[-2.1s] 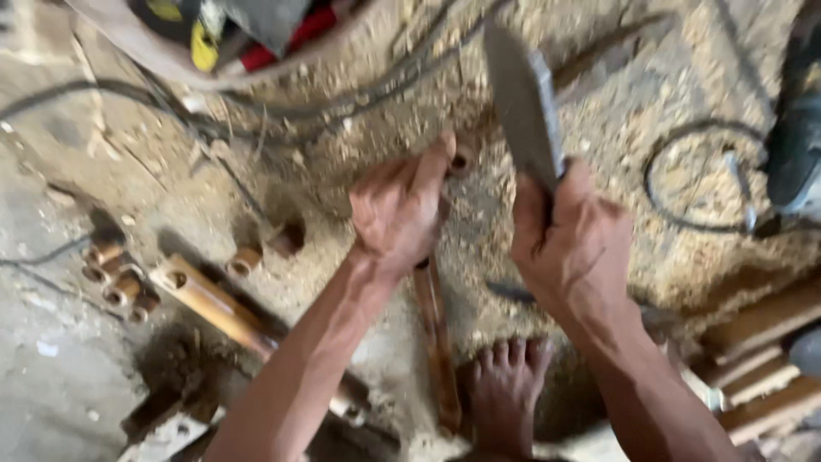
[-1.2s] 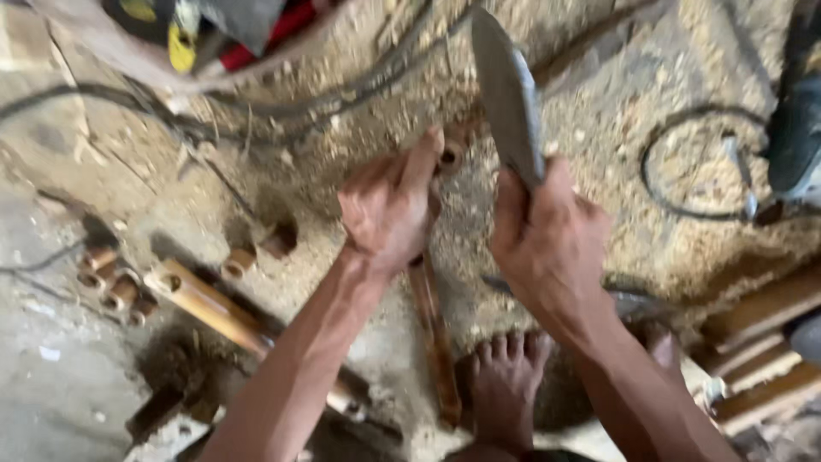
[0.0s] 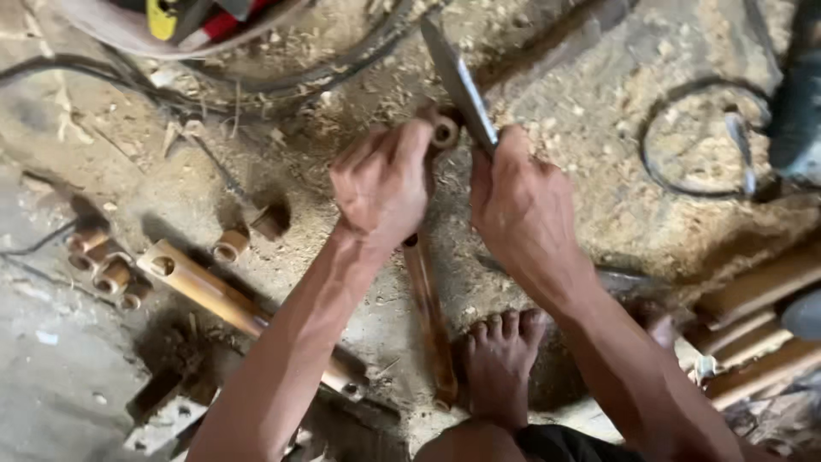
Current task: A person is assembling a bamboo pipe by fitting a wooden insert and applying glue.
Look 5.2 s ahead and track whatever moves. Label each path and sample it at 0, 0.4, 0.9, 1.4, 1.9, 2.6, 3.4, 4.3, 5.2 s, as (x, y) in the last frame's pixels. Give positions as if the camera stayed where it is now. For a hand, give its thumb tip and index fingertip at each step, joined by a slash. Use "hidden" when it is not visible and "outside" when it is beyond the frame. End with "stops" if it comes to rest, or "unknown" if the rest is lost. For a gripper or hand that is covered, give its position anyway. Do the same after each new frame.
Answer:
large broad-bladed knife: (482, 132) (500, 123) (494, 123) (491, 131) (494, 130) (493, 136) (525, 133) (533, 134) (523, 150)
left hand: (419, 125)/(435, 124) (434, 117)/(437, 116) (421, 130)/(424, 142) (434, 135)/(448, 128) (445, 133)/(448, 131) (441, 123)/(437, 122) (476, 154)/(457, 111) (458, 144)/(446, 101) (459, 143)/(418, 89)
right hand: (466, 138)/(497, 151) (497, 146)/(506, 172) (495, 150)/(507, 169) (471, 155)/(503, 176) (505, 143)/(519, 162) (499, 156)/(509, 172) (526, 149)/(529, 164) (530, 149)/(531, 159) (508, 161)/(541, 147)

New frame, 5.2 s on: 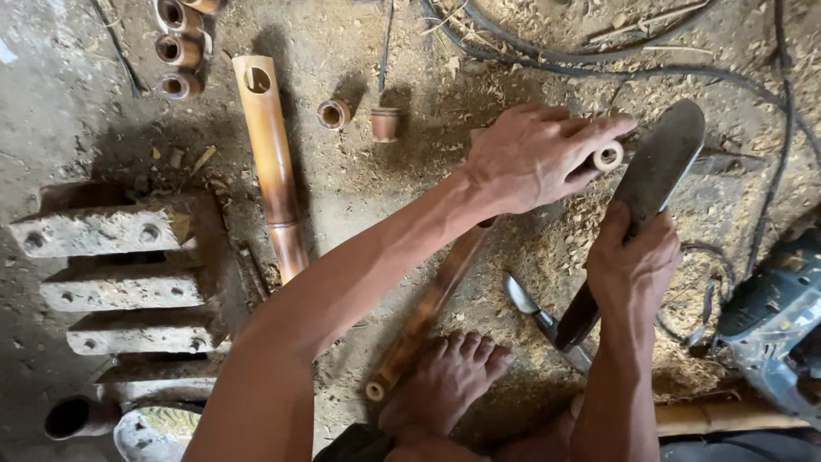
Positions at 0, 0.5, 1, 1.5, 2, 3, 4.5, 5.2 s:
large broad-bladed knife: (631, 212) (634, 211) (646, 207) (644, 197) (642, 179) (647, 169) (658, 188) (628, 182)
left hand: (600, 175)/(630, 114) (590, 179)/(611, 151) (579, 176)/(592, 151) (595, 168)/(627, 147) (604, 163)/(618, 151) (588, 161)/(609, 157) (584, 162)/(606, 162) (615, 159)/(624, 151)
right hand: (619, 212)/(643, 218) (623, 205)/(623, 228) (633, 203)/(628, 221) (638, 202)/(621, 220) (622, 195)/(629, 214) (631, 183)/(632, 204) (632, 186)/(640, 210) (622, 189)/(614, 196)

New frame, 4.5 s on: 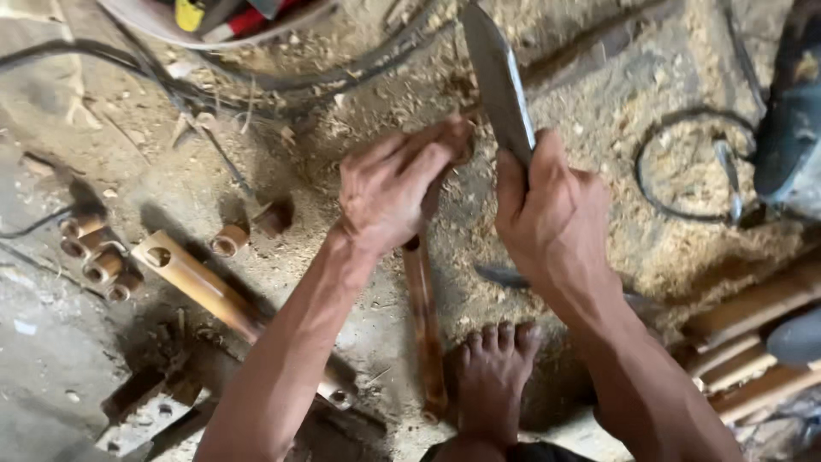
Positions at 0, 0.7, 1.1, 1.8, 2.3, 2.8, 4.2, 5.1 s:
large broad-bladed knife: (517, 141) (499, 140) (510, 131) (489, 136) (500, 142) (513, 151) (528, 163) (517, 152)
left hand: (434, 159)/(450, 149) (452, 145)/(452, 135) (449, 147)/(455, 129) (424, 143)/(452, 123) (440, 141)/(450, 128) (459, 140)/(448, 124) (481, 158)/(467, 108) (468, 150)/(461, 144)
right hand: (487, 158)/(518, 171) (494, 155)/(500, 159) (520, 148)/(520, 163) (501, 149)/(501, 161) (501, 161)/(505, 169) (503, 167)/(510, 176) (527, 186)/(532, 199) (515, 175)/(517, 183)

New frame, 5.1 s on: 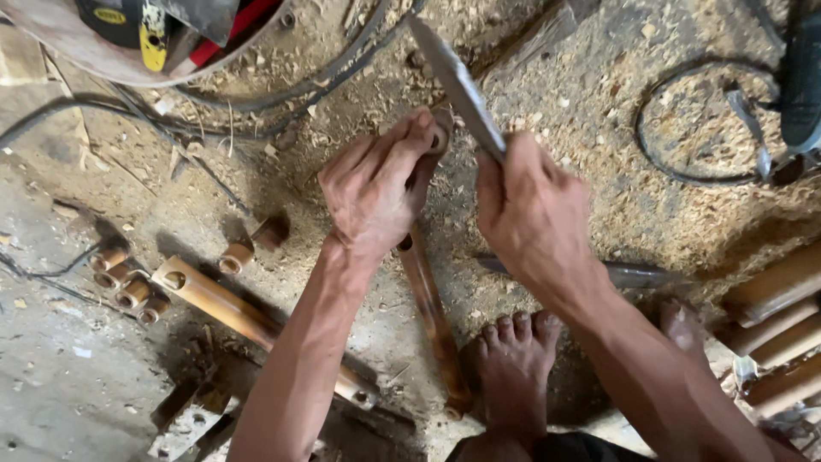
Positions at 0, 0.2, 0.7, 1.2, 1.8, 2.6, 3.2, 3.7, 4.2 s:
large broad-bladed knife: (489, 137) (500, 134) (501, 142) (530, 117) (525, 144) (519, 176) stops
short hollow wooden insert: (435, 136) (433, 134) (430, 147) (393, 131) (372, 190) (402, 319) (390, 362) (408, 356) (342, 364)
long brown bamboo pipe: (430, 314) (430, 314) (430, 314) (430, 314) (430, 314) (413, 324) (417, 348) (402, 366) (414, 404)
left hand: (437, 142)/(426, 137) (435, 140)/(429, 125) (434, 151)/(427, 130) (428, 143)/(401, 120) (353, 193)/(369, 164) (407, 316)/(377, 300) (398, 377)/(355, 296) (410, 399)/(370, 360) (317, 441)/(401, 312)
right hand: (488, 162)/(492, 170) (502, 156)/(508, 177) (499, 162)/(508, 185) (506, 136)/(531, 155) (467, 174)/(507, 116) (398, 326)/(389, 288) (397, 379)/(403, 355) (430, 368)/(429, 341) (321, 381)/(330, 354)

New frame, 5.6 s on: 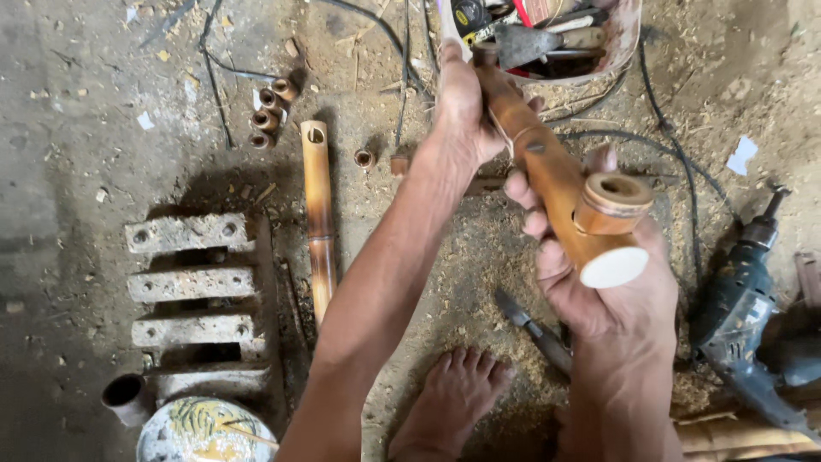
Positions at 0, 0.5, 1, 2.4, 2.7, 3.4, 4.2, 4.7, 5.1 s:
short hollow wooden insert: (612, 205) (603, 214) (601, 223) (547, 327) (597, 128) (540, 106) (481, 84) (411, 72) (429, 74)
long brown bamboo pipe: (539, 151) (534, 168) (532, 169) (494, 186) (493, 240) (524, 267) (484, 232) (456, 200) (455, 201)
left hand: (441, 42)/(486, 68) (474, 64)/(487, 71) (459, 65)/(481, 78) (473, 53)/(498, 60) (575, 146)/(590, 139) (621, 250)/(582, 238) (434, 85)/(497, 129) (378, 75)/(455, 102) (400, 82)/(467, 110)
right hand: (604, 180)/(523, 153) (604, 185)/(520, 178) (591, 189)/(570, 176) (532, 257)/(493, 229) (602, 171)/(585, 152) (729, 174)/(635, 194) (540, 208)/(525, 198) (468, 289)/(466, 274) (462, 292)/(467, 294)

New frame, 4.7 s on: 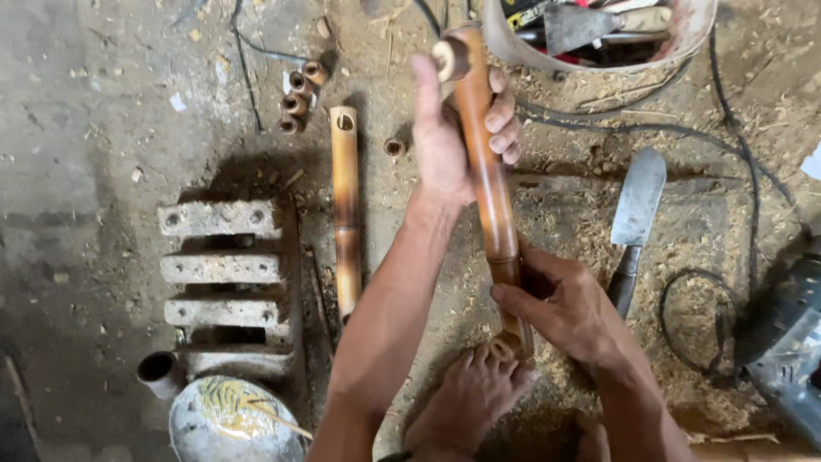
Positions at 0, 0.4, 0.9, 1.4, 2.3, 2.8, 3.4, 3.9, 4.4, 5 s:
short hollow wooden insert: (449, 59) (469, 62) (589, 78) (591, 129) hidden hidden outside outside outside outside
long brown bamboo pipe: (493, 205) (493, 207) (509, 201) (511, 223) (505, 202) (446, 349) outside outside outside outside
thin glue applicator stick: (278, 418) (278, 418) (278, 418) (278, 418) (278, 418) (278, 418) (278, 418) (251, 437) (264, 429) (238, 442)
left hand: (413, 63)/(497, 95) (437, 71)/(509, 103) (591, 102)/(581, 82) (593, 140)/(571, 146) (461, 105)/(475, 101) (452, 234)/(457, 262) outside outside outside outside
right hand: (497, 295)/(495, 277) (491, 299)/(496, 300) (579, 196)/(588, 227) (605, 114)/(593, 96) (525, 252)/(509, 234) (525, 263)/(519, 246) outside outside outside outside

